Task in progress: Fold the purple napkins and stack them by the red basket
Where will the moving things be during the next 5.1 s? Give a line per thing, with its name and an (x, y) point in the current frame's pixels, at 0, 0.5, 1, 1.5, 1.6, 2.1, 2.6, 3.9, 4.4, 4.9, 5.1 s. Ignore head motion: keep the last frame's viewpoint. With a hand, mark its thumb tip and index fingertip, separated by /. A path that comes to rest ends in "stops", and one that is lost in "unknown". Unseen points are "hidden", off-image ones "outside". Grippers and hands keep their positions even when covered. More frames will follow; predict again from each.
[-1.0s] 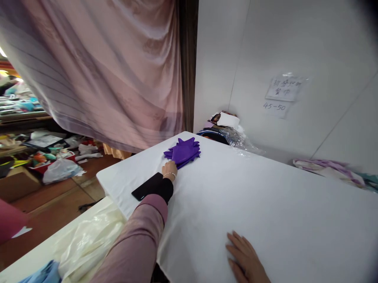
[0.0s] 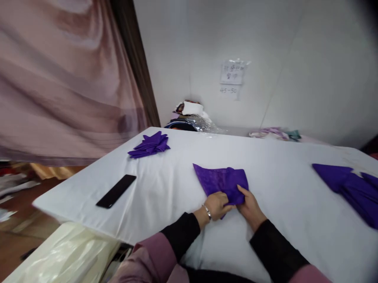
purple cloth napkin: (224, 182) (235, 188) (230, 174) (225, 214) (224, 214) (225, 214) (226, 211) (221, 144) (271, 174) (252, 181) (237, 154)
left hand: (236, 208)/(229, 209) (218, 188)/(219, 190) (205, 172)/(214, 176) (216, 185)/(216, 182) (216, 189)/(218, 184) (219, 192)/(215, 194) (226, 199)/(226, 201) (207, 121)/(202, 115) (238, 172)/(240, 145) (217, 156)/(221, 158) (209, 125)/(213, 124)
right hand: (237, 186)/(235, 183) (263, 181)/(267, 174) (229, 189)/(224, 177) (237, 177)/(236, 175) (234, 177)/(235, 177) (238, 171)/(240, 175) (242, 190)/(229, 168) (272, 110)/(269, 109) (260, 161)/(257, 162) (267, 185)/(273, 187) (272, 140)/(278, 143)

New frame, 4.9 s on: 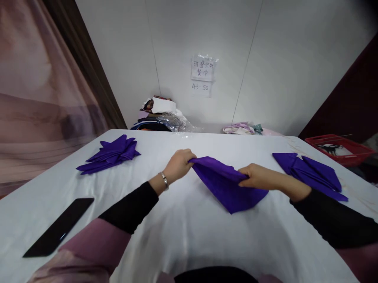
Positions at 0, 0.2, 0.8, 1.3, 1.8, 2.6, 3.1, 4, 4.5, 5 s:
purple cloth napkin: (227, 184) (213, 157) (209, 170) (207, 187) stops
left hand: (193, 161)/(197, 162) (181, 129)/(186, 126) (173, 179)/(180, 179) (153, 200)/(165, 195) (184, 207)/(182, 191) (207, 250)/(213, 229) (204, 239)/(207, 226) (161, 215)/(160, 207) (158, 217)/(158, 210) (161, 218)/(158, 221)
right hand: (241, 184)/(245, 185) (242, 140)/(247, 142) (246, 186)/(241, 187) (227, 226)/(221, 222) (224, 203)/(222, 189) (275, 228)/(260, 219) (278, 240)/(264, 235) (249, 228)/(243, 233) (184, 251)/(174, 230) (178, 257)/(170, 226)

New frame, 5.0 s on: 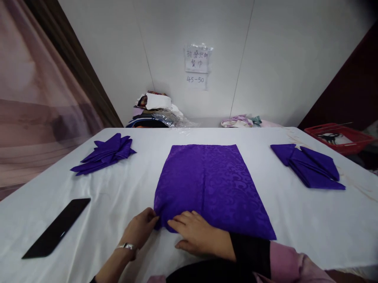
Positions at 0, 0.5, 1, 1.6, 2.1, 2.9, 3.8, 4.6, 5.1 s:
purple cloth napkin: (207, 184) (214, 179) (224, 167) (226, 170) (225, 166) (206, 183) (202, 188) (192, 188) (177, 178)
left hand: (158, 215)/(156, 218) (181, 175)/(180, 168) (199, 194)/(200, 196) (189, 164)/(192, 160) (190, 157)/(194, 154) (165, 211)/(171, 213) (145, 214)/(142, 207) (122, 221)/(123, 208) (124, 213)/(126, 216)
right hand: (175, 252)/(167, 222) (191, 178)/(187, 172) (230, 146)/(229, 145) (234, 149)/(234, 145) (235, 147)/(235, 143) (177, 240)/(162, 229) (271, 236)/(255, 223) (245, 200)/(237, 200) (185, 144)/(186, 144)

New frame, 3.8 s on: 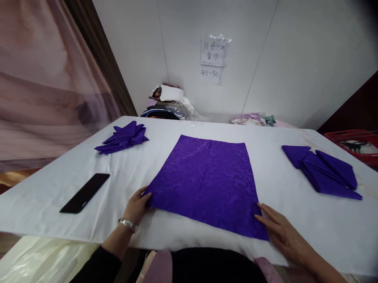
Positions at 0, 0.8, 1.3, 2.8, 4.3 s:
purple cloth napkin: (207, 178) (195, 175) (181, 165) (171, 167) (179, 160)
left hand: (153, 193)/(152, 187) (134, 196)/(135, 186) (136, 189)/(138, 193) (127, 200)/(125, 200) (128, 192)/(127, 192)
right hand: (269, 231)/(255, 217) (248, 191)/(239, 190) (194, 135)/(195, 135) (185, 141)/(187, 143) (241, 149)/(243, 156)

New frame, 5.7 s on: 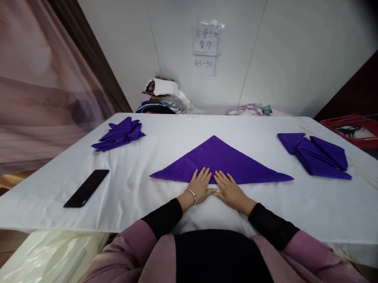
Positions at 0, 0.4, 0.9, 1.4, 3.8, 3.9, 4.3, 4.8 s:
purple cloth napkin: (216, 161) (215, 163) (215, 163) (213, 162) hidden (216, 163) (206, 161) (206, 161)
left hand: (217, 189)/(214, 174) (217, 192)/(212, 173) (216, 189)/(212, 173) (223, 184)/(220, 169) (236, 188)/(236, 178) (234, 189)/(235, 178) (230, 186)/(232, 177) (230, 186)/(232, 177)
right hand: (212, 193)/(210, 176) (227, 195)/(225, 178) (272, 185)/(274, 174) (273, 174)/(268, 170) unknown

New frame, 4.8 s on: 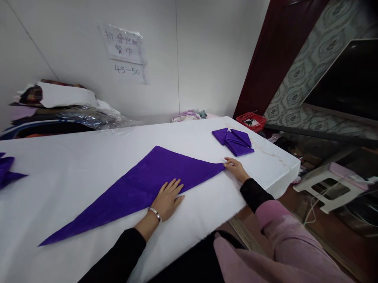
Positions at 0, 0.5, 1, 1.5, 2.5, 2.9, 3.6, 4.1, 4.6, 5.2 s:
left hand: (183, 196)/(184, 185) (183, 196)/(183, 186) (187, 193)/(187, 183) (206, 195)/(205, 181) stops
right hand: (224, 165)/(225, 166) (226, 168)/(228, 169) (226, 168)/(228, 169) (226, 167)/(228, 169) (216, 182)/(212, 169) (231, 168)/(229, 165) (229, 166)/(229, 169) (207, 192)/(205, 175) (218, 177)/(215, 166) (224, 167)/(224, 163)

